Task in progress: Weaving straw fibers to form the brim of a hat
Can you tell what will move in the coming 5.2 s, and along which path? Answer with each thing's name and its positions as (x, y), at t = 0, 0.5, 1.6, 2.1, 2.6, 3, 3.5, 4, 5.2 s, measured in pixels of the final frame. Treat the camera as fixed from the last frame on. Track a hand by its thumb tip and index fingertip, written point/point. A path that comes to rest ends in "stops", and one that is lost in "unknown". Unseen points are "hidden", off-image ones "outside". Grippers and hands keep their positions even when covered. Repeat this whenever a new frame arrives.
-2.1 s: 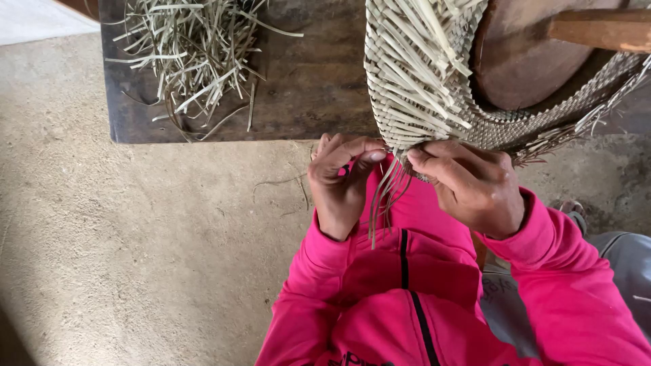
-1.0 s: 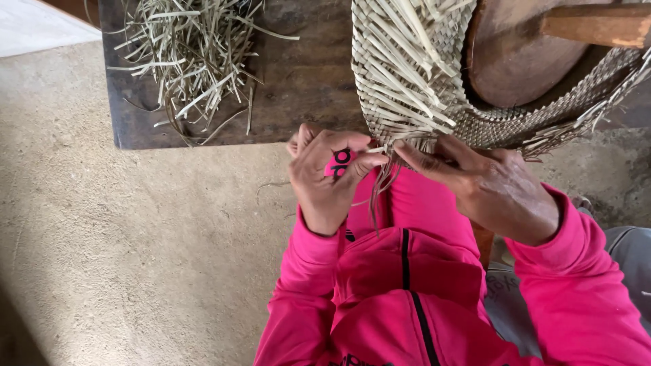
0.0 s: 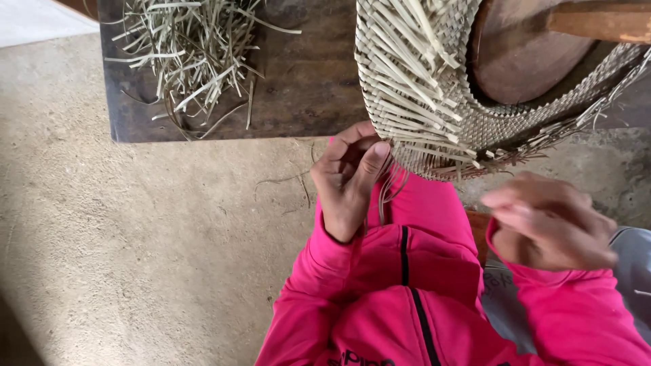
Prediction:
left hand: (383, 147)/(380, 127) (390, 154)/(381, 131) (396, 152)/(395, 147) (382, 149)/(395, 145) (394, 153)/(396, 149) (377, 168)/(386, 167) (380, 159)/(379, 155) (382, 153)/(381, 154) (388, 153)/(333, 113)
right hand: (499, 208)/(512, 211) (444, 157)/(412, 152) (426, 153)/(402, 158) (424, 152)/(408, 158) (411, 158)/(405, 161) (409, 161)/(408, 163) (409, 157)/(404, 160) (411, 158)/(405, 163) (457, 166)/(396, 142)

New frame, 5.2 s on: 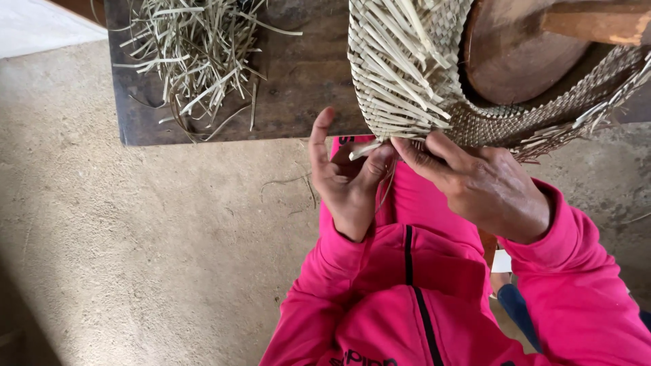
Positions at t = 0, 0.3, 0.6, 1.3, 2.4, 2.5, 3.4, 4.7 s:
woven straw hat on a wooden form: (427, 77) (426, 79) (424, 82) (423, 82) (418, 86) stops
left hand: (387, 150)/(332, 112) (378, 148)/(317, 118) (375, 144)/(329, 130) (384, 155)/(371, 131) (391, 150)/(387, 141) (394, 151)/(388, 142) (373, 162)/(376, 145) (374, 150)/(379, 150)
right hand: (458, 162)/(396, 140) (467, 155)/(417, 141) (529, 173)/(473, 157) (450, 165)/(409, 157) (436, 165)/(404, 154) (431, 152)/(405, 149) (425, 161)/(401, 159) (402, 151)/(389, 157)

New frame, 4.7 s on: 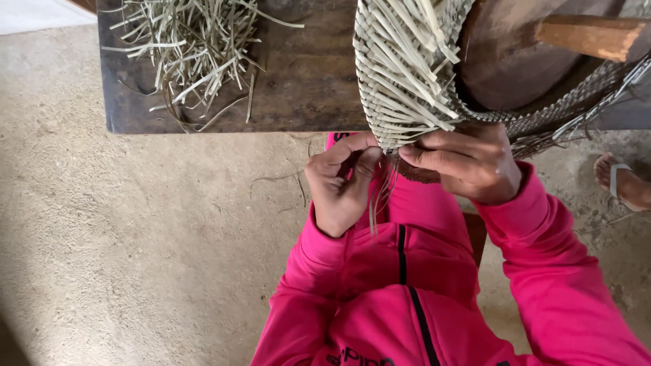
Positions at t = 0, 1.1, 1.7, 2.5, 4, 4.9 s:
left hand: (381, 145)/(385, 145) (378, 169)/(384, 162) (380, 161)/(377, 157) (396, 152)/(376, 148) (382, 153)/(312, 125) (381, 153)/(363, 137)
right hand: (410, 146)/(396, 153) (408, 161)/(400, 159) (410, 158)/(402, 159) (402, 164)/(402, 152) (472, 167)/(414, 156) (437, 166)/(413, 161)

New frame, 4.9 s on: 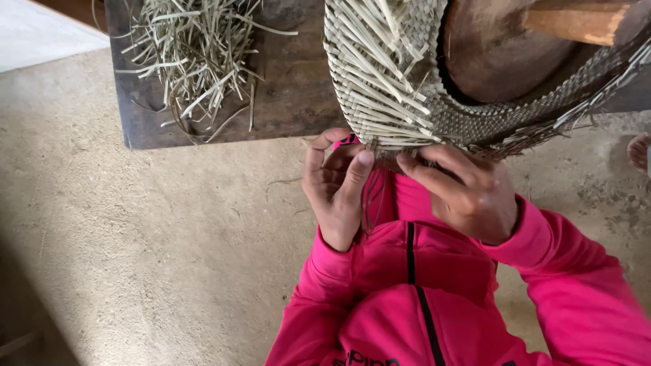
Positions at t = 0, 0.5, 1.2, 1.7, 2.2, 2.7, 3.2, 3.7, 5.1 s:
left hand: (367, 154)/(349, 138) (378, 154)/(361, 131) (370, 161)/(353, 132) (370, 163)/(351, 128) (373, 159)/(355, 126) (369, 162)/(349, 128) (359, 190)/(362, 189) (363, 160)/(362, 160) (358, 150)/(358, 156)
right hand: (425, 163)/(400, 160) (416, 157)/(396, 159) (429, 166)/(396, 162) (429, 153)/(391, 160) (395, 153)/(375, 165) (385, 161)/(381, 166) (389, 163)/(387, 165) (390, 159)/(383, 165) (394, 161)/(383, 165)

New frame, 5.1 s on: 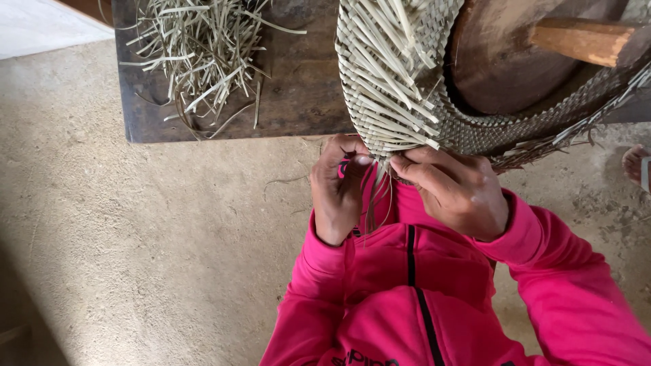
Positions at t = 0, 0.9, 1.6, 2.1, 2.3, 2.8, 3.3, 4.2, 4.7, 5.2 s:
left hand: (367, 152)/(367, 157) (384, 159)/(364, 128) (391, 171)/(339, 136) (370, 157)/(314, 151) (369, 158)/(319, 152) (378, 163)/(361, 142) (387, 163)/(367, 142) (385, 165)/(378, 150) (389, 165)/(386, 155) (378, 162)/(381, 158)
right hand: (404, 163)/(393, 167) (408, 167)/(393, 157) (433, 168)/(389, 156) (511, 179)/(452, 160) (502, 174)/(472, 171) (441, 166)/(409, 167) (416, 163)/(401, 168) (441, 170)/(411, 168) (407, 167)/(392, 174) (400, 165)/(390, 168)

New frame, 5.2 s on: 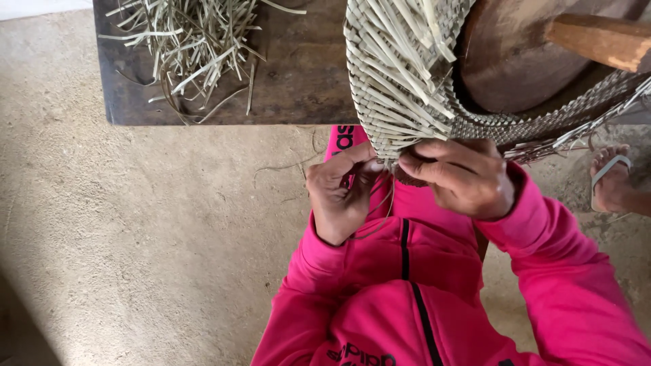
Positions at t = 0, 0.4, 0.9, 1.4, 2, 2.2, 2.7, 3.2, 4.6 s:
left hand: (381, 158)/(385, 153) (366, 176)/(376, 166) (369, 185)/(366, 172) (359, 153)/(361, 157) (384, 156)/(372, 165) (372, 159)/(370, 161) (402, 167)/(381, 143) (388, 162)/(369, 140) (381, 153)/(329, 137)
right hand: (404, 162)/(393, 165) (405, 165)/(398, 165) (410, 164)/(396, 165) (406, 159)/(394, 162) (399, 167)/(402, 159) (405, 166)/(396, 158) (414, 166)/(392, 156) (429, 173)/(399, 157) (487, 184)/(432, 160)

